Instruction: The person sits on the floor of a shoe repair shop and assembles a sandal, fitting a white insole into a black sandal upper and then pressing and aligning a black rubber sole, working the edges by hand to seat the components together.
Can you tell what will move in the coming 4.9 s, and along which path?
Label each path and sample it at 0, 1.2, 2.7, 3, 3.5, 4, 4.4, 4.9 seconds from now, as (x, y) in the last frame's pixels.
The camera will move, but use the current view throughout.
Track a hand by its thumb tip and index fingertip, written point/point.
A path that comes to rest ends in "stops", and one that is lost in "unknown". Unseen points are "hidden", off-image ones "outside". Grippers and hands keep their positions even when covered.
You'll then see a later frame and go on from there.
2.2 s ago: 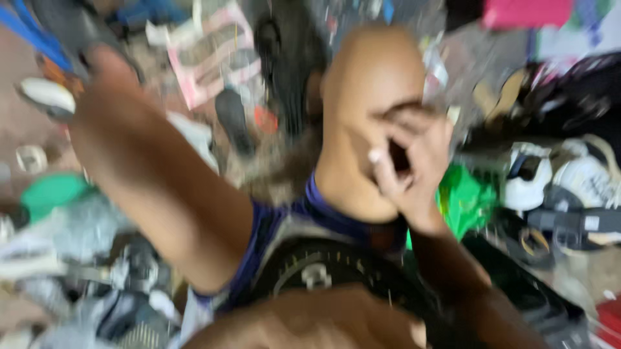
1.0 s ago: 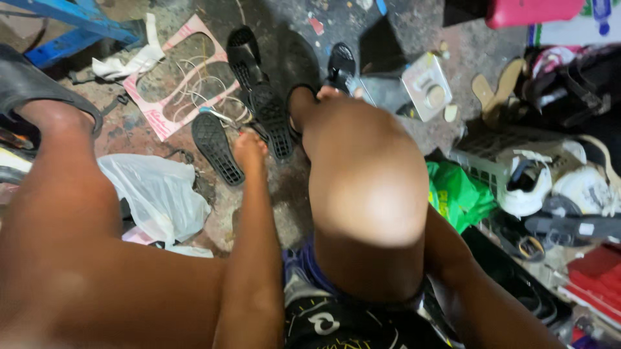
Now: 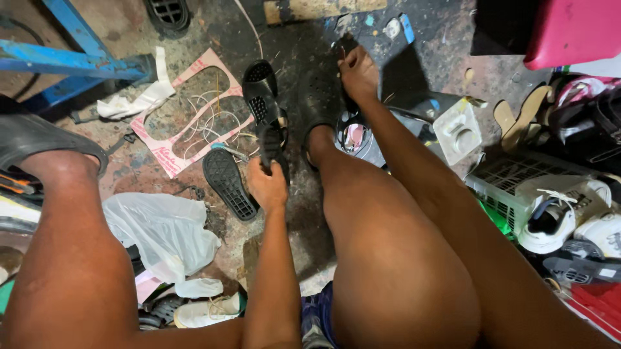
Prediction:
black rubber sole: (272, 147) (53, 196) (131, 199) (120, 203) (89, 199) (138, 178) (98, 168) (99, 188)
small red sandpaper piece: (343, 53) hidden hidden hidden hidden hidden outside hidden

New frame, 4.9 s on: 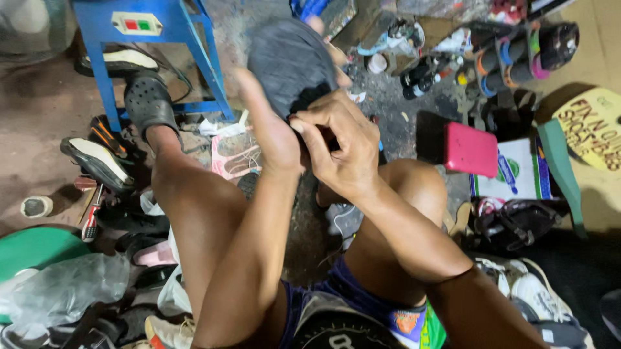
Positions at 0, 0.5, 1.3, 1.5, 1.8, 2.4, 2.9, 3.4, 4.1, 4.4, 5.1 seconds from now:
black rubber sole: (296, 87) (288, 88) (323, 132) (322, 133) (319, 119) (305, 102) (297, 104) (303, 101) (296, 111) (311, 111) (327, 122)
small red sandpaper piece: (293, 118) (296, 129) (335, 117) (322, 119) (314, 143) (309, 124) (309, 146) (308, 134) (309, 157) (306, 139) (322, 104)
left hand: (226, 71)/(299, 28) (220, 68)/(300, 26) (284, 62)/(351, 72) (285, 73)/(347, 77) (272, 71)/(341, 62) (245, 81)/(320, 49) (234, 86)/(313, 57) (239, 84)/(317, 59) (229, 82)/(312, 65) (248, 78)/(326, 61) (282, 81)/(336, 67)
right hand: (302, 123)/(303, 123) (298, 132)/(301, 128) (334, 120)/(335, 111) (323, 122)/(327, 109) (314, 143)/(319, 138) (320, 137)/(320, 134) (316, 145)/(318, 145) (319, 141)/(318, 139) (315, 159)/(317, 152) (312, 143)/(314, 139) (332, 116)/(333, 114)

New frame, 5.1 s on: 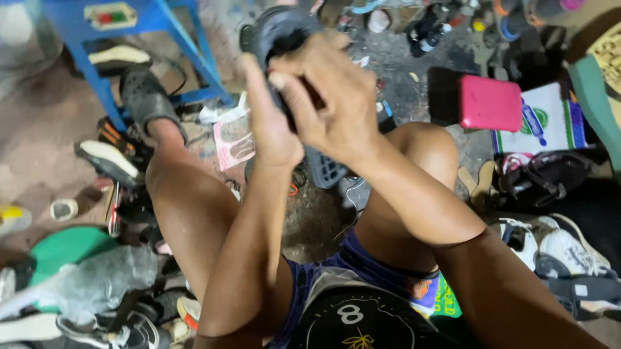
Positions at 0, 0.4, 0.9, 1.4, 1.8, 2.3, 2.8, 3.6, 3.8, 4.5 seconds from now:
black rubber sole: (296, 92) (291, 82) (284, 93) (300, 112) (304, 111) (289, 92) (304, 114) (279, 100) (283, 92) (294, 106)
small red sandpaper piece: (273, 72) (281, 86) (284, 110) (285, 75) (290, 78) (285, 111) (292, 70) (300, 103) (280, 116) (276, 85)
left hand: (238, 54)/(296, 29) (238, 52)/(287, 6) (217, 46)/(278, 6) (239, 47)/(291, 21) (243, 44)/(300, 15) (219, 53)/(294, 24) (256, 53)/(302, 25) (210, 57)/(284, 39) (214, 53)/(286, 26) (236, 56)/(296, 28)
right hand: (287, 83)/(286, 81) (291, 94)/(288, 89) (285, 115)/(285, 106) (293, 87)/(294, 85) (297, 86)/(298, 84) (289, 112)/(290, 106) (297, 72)/(299, 71) (297, 112)/(298, 101) (284, 119)/(285, 110) (286, 93)/(282, 89)

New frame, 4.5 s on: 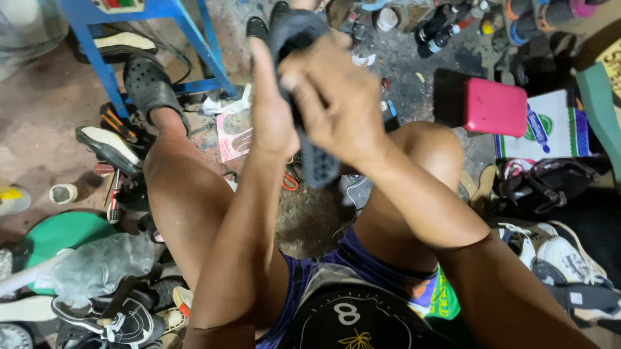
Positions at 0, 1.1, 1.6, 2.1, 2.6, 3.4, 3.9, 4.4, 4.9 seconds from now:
black rubber sole: (301, 97) (326, 109) (325, 113) (314, 109) (303, 103) (310, 101) (315, 103) (302, 96) (257, 60)
small red sandpaper piece: (284, 74) (327, 37) (321, 43) (306, 67) (320, 59) (326, 70) (349, 57) (369, 54) (355, 84)
left hand: (244, 43)/(307, 17) (288, 51)/(327, 26) (281, 50)/(315, 17) (277, 48)/(314, 22) (248, 43)/(301, 12) (318, 71)/(309, 28) (261, 44)/(317, 22) (228, 41)/(293, 3) (148, 43)/outside
right hand: (293, 82)/(289, 78) (328, 43)/(336, 46) (322, 54)/(326, 52) (314, 59)/(317, 62) (319, 71)/(326, 56) (332, 64)/(334, 58) (353, 39)/(350, 41) (373, 34)/(373, 38) (355, 77)/(360, 70)

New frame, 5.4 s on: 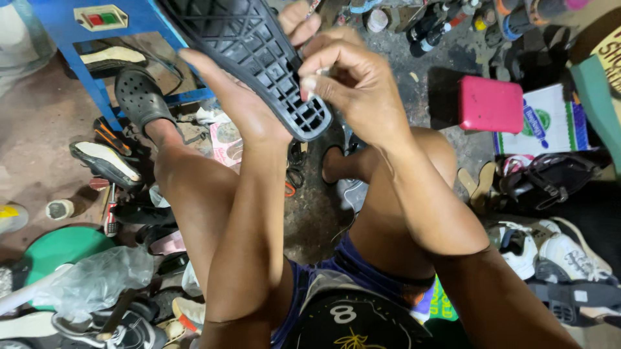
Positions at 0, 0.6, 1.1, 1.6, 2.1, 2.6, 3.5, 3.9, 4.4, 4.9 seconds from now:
black rubber sole: (250, 53) (236, 64) (245, 69) (266, 77) (218, 71) (218, 71) (220, 69) (213, 73) (267, 75) (261, 82)
small red sandpaper piece: (309, 89) (290, 109) (268, 123) (268, 113) (247, 131) (259, 120) (250, 127) (252, 142) (268, 109) (265, 115)
left hand: (176, 53)/(271, 21) (157, 48)/(263, 36) (159, 57)/(261, 39) (188, 53)/(275, 51) (129, 55)/(228, 37) (122, 57)/(232, 41) (133, 63)/(242, 45) (126, 63)/(234, 37) (188, 55)/(280, 39) (181, 56)/(268, 49)
right hand: (307, 80)/(308, 75) (298, 96)/(295, 94) (274, 117)/(270, 110) (275, 104)/(268, 101) (262, 140)/(248, 120) (267, 112)/(256, 105) (255, 125)/(257, 126) (255, 133)/(254, 134) (276, 97)/(278, 98) (276, 117)/(272, 116)

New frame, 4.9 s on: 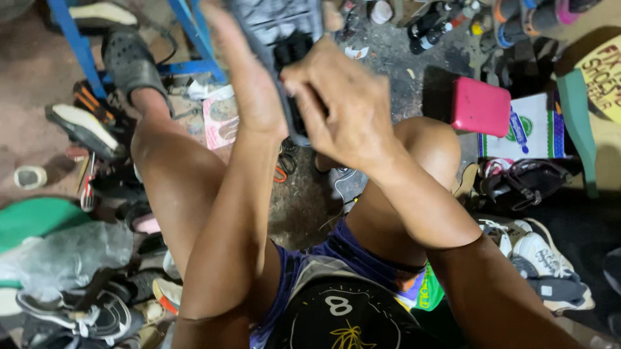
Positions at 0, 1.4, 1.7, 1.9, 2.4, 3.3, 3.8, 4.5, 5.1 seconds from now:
black rubber sole: (284, 47) (235, 43) (236, 41) (255, 44) (259, 54) (240, 49) (243, 51) (257, 47) (268, 51)
small red sandpaper piece: (286, 81) (268, 121) (263, 121) (262, 85) (307, 69) (279, 114) (280, 125) (279, 119) (283, 97)
left hand: (201, 6)/(295, 11) (119, 3)/(244, 2) (124, 9)/(243, 7) (157, 7)/(248, 9) outside/(269, 11) (132, 9)/(255, 21) (140, 14)/(257, 23) (175, 13)/(274, 16) (185, 10)/(269, 19)
right hand: (297, 86)/(295, 84) (277, 117)/(276, 117) (274, 119)/(270, 117) (270, 84)/(271, 84) (313, 77)/(316, 74) (281, 123)/(266, 102) (284, 125)/(275, 120) (281, 108)/(278, 109) (282, 99)/(279, 98)

